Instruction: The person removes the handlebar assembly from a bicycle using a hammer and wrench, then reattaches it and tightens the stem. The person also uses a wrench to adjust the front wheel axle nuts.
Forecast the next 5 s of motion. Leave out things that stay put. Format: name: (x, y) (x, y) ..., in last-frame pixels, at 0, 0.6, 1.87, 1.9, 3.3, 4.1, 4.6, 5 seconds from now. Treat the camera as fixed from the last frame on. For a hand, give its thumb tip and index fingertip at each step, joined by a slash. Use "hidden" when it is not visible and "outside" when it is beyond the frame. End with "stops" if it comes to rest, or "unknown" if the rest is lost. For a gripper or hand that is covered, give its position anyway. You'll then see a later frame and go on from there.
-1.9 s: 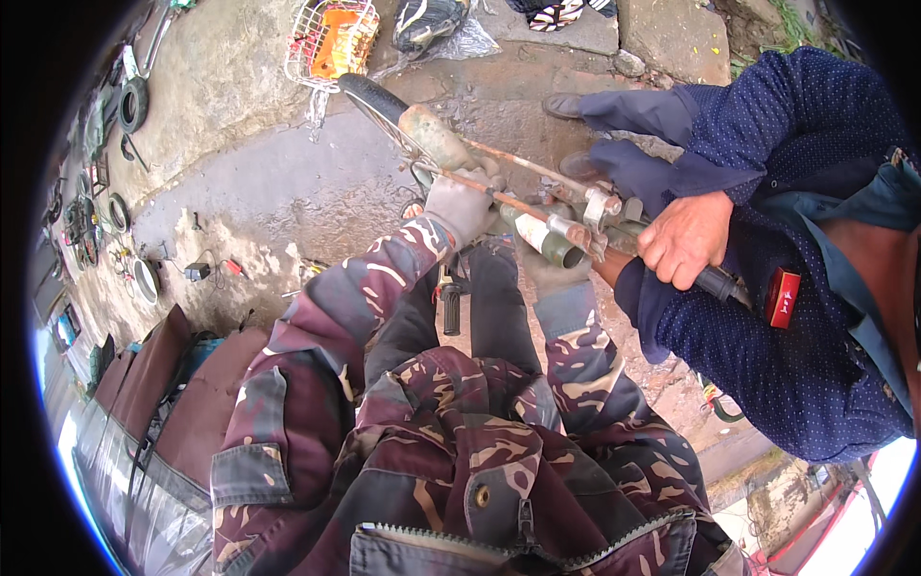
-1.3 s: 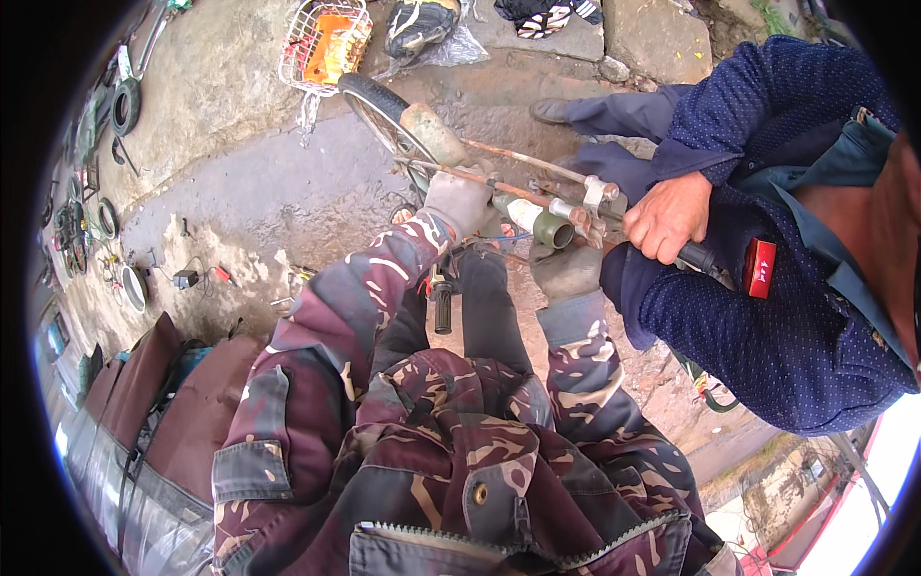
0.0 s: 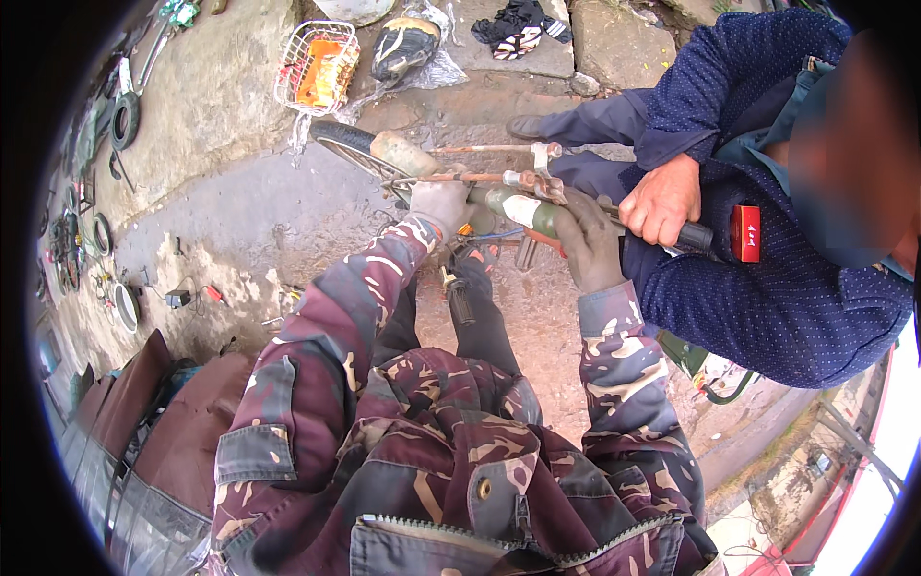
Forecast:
green bicycle fork with front wheel: (400, 163) (389, 162) (397, 118) (397, 115) (443, 152) (479, 142) (477, 133) (469, 146)
green tricycle frame with saddle and cargo box: (576, 242) (583, 242) (582, 242) (579, 243) (638, 332) (662, 331) (666, 335) (648, 340)
handlebar assembly with black grips: (458, 276) (445, 271) (451, 239) (451, 237) (478, 252) (493, 244) (493, 230) (496, 246)
left hand: (473, 203)/(461, 180) (460, 196)/(450, 183) (478, 124)/(456, 113) (479, 124)/(458, 112) (528, 122)/(506, 95) (546, 127)/(527, 92) (548, 108)/(532, 79) (532, 119)/(531, 86)
right hand: (548, 222)/(563, 194) (549, 247)/(564, 205) (537, 235)/(549, 196) (539, 234)/(551, 195) (511, 215)/(537, 178) (517, 210)/(548, 180) (531, 214)/(558, 183) (545, 220)/(575, 175)

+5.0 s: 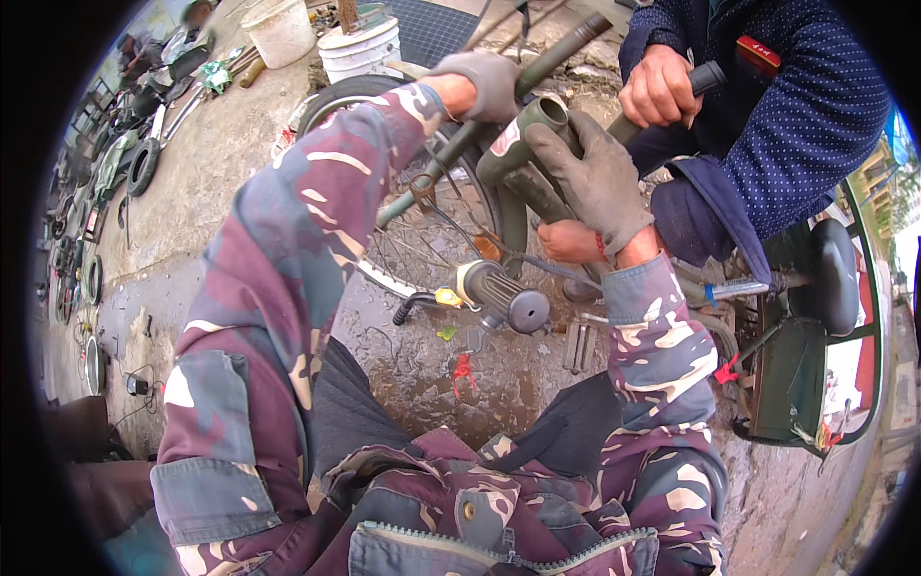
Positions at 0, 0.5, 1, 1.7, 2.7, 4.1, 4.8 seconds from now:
green bicycle fork with front wheel: (446, 156) (396, 175) (394, 171) (393, 133) (381, 119) (374, 138) (377, 138)
green tricycle frame with saddle and cargo box: (708, 294) (720, 288) (701, 285) (718, 284) (719, 283) (719, 280) (711, 269)
handlebar assembly with black grips: (482, 285) (394, 308) (405, 287) (453, 242) (438, 229) (464, 227) (490, 227)
left hand: (504, 108)/(500, 91) (455, 135)/(444, 115) (469, 136)/(459, 118) (478, 122)/(477, 107) (463, 129)/(459, 114) (409, 176)/(407, 176) (376, 138)/(396, 153)
right hand: (531, 137)/(552, 125) (536, 148)/(548, 124) (513, 163)/(535, 134) (506, 172)/(526, 151) (505, 144)/(519, 145) (471, 132)/(467, 122) (496, 115)/(500, 109)

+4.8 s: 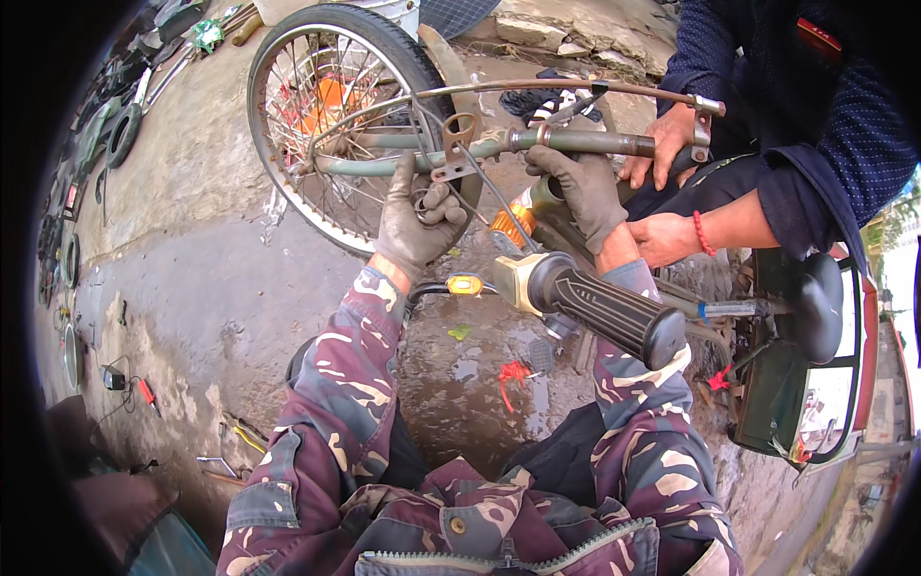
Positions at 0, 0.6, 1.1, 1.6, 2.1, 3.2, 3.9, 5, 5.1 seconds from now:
small bunch of metal headset rings: (429, 206) (429, 202) (424, 207) (411, 207) (404, 209) (408, 209) (399, 208) (416, 211) (421, 213)
shiny metal bearing cup: (627, 144) (624, 146) (641, 168) (650, 188) (672, 192) (684, 191) (617, 195) hidden hidden
left hand: (407, 154)/(430, 175) (408, 151)/(431, 169) (408, 160)/(427, 178) (406, 165)/(417, 179) (402, 162)/(429, 170) (402, 163)/(411, 184) (398, 164)/(414, 183) (413, 156)/(451, 167) (415, 160)/(437, 172)
right hand: (535, 151)/(535, 141) (607, 146)/(600, 150) (658, 163)/(636, 159) (667, 195)/(635, 167) (688, 200)/(656, 173) (690, 205)/(677, 180) (615, 211)/(598, 201) (496, 197)/(481, 184) (506, 198)/(483, 212)

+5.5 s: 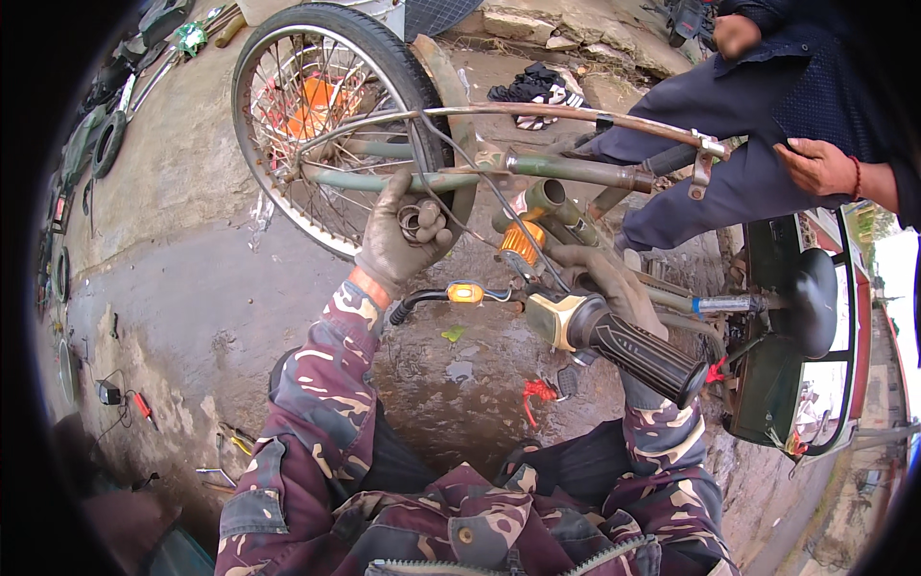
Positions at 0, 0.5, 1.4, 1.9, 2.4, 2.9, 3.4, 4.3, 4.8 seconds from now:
green bicycle fork with front wheel: (391, 167) (436, 170) (403, 159) stops
small bunch of metal headset rings: (414, 222) (418, 232) (306, 304) (264, 336) stops
yellow-handled pliers: (239, 439) (239, 439) (239, 439) (239, 439) (240, 434) (261, 432) (249, 238) (445, 202) (417, 255)
left hand: (402, 172)/(429, 188) (430, 229)/(428, 206) (331, 181)/(352, 182) (220, 419)/(226, 423) (262, 442)/(250, 449) (259, 431)/(255, 421) (247, 254)/(272, 227) (470, 226)/(470, 234) (423, 249)/(440, 264)
right hand: (585, 274)/(563, 259) (501, 388)/(492, 382) (395, 354)/(387, 346) (416, 367)/(411, 369) (425, 375)/(421, 377) (422, 371)/(420, 369) (424, 359)/(419, 354) (437, 365)/(431, 353) (449, 367)/(442, 361)

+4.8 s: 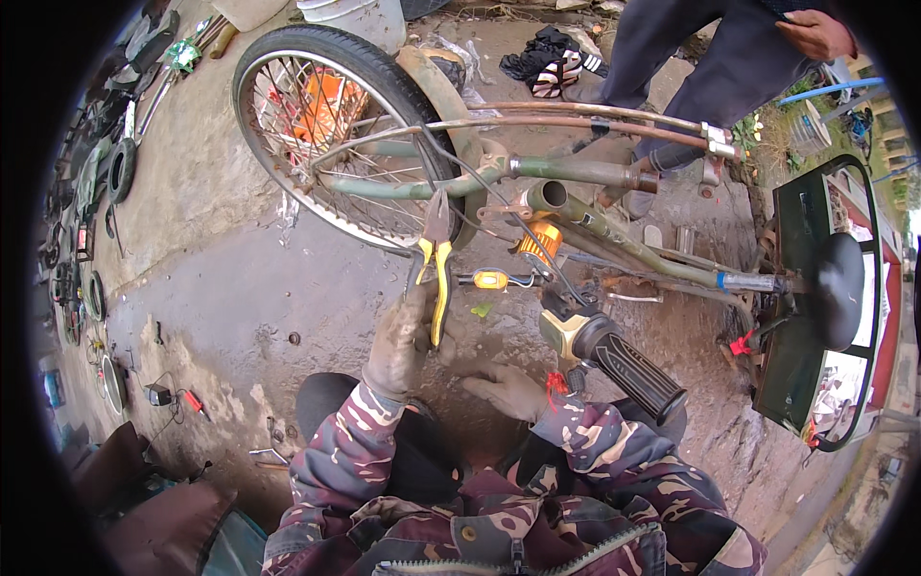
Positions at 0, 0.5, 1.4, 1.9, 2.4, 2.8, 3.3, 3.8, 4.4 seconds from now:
yellow-handled pliers: (435, 259) (388, 461) (312, 456) (277, 427) stops
left hand: (417, 291)/(447, 290) (351, 488)/(362, 448) (257, 442)/(260, 458) (253, 465)/(258, 474) (187, 427)/(189, 436) (103, 316)/(109, 322) (115, 186)/(119, 190) (145, 138)/(147, 142) (140, 121)/(142, 125)
right hand: (466, 386)/(461, 375) (413, 498)/(403, 432) (432, 340)/(448, 324) (212, 230)/(239, 221) (147, 130)/(159, 131) (125, 95)/(133, 99) (119, 101)/(126, 103) (115, 139)/(121, 145) (113, 148)/(119, 155)

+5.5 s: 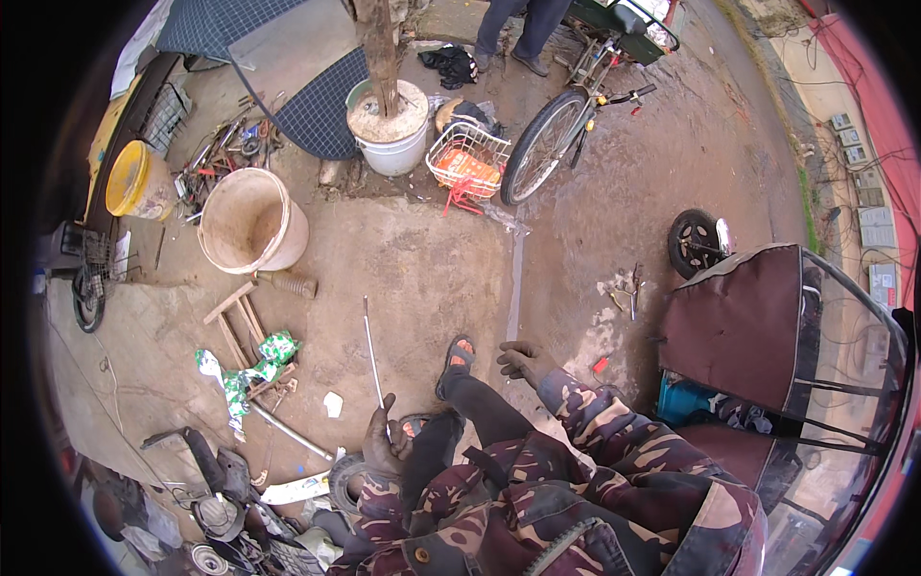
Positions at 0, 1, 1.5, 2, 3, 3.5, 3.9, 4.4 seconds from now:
long thin metal rod: (374, 363) (503, 140) (583, 105) (566, 78) (559, 74) (554, 78) (575, 83) (549, 78)
left hand: (379, 411)/(392, 400) (495, 182)/(493, 181) (586, 141)/(580, 146) (571, 97)/(560, 99) (552, 85)/(546, 88) (552, 91)/(546, 89) (559, 95)/(554, 94) (547, 95)/(541, 94)
right hand: (507, 351)/(502, 346) (549, 175)/(540, 180) (589, 141)/(579, 144) (614, 50)/(610, 51) (597, 56)/(599, 58) stops

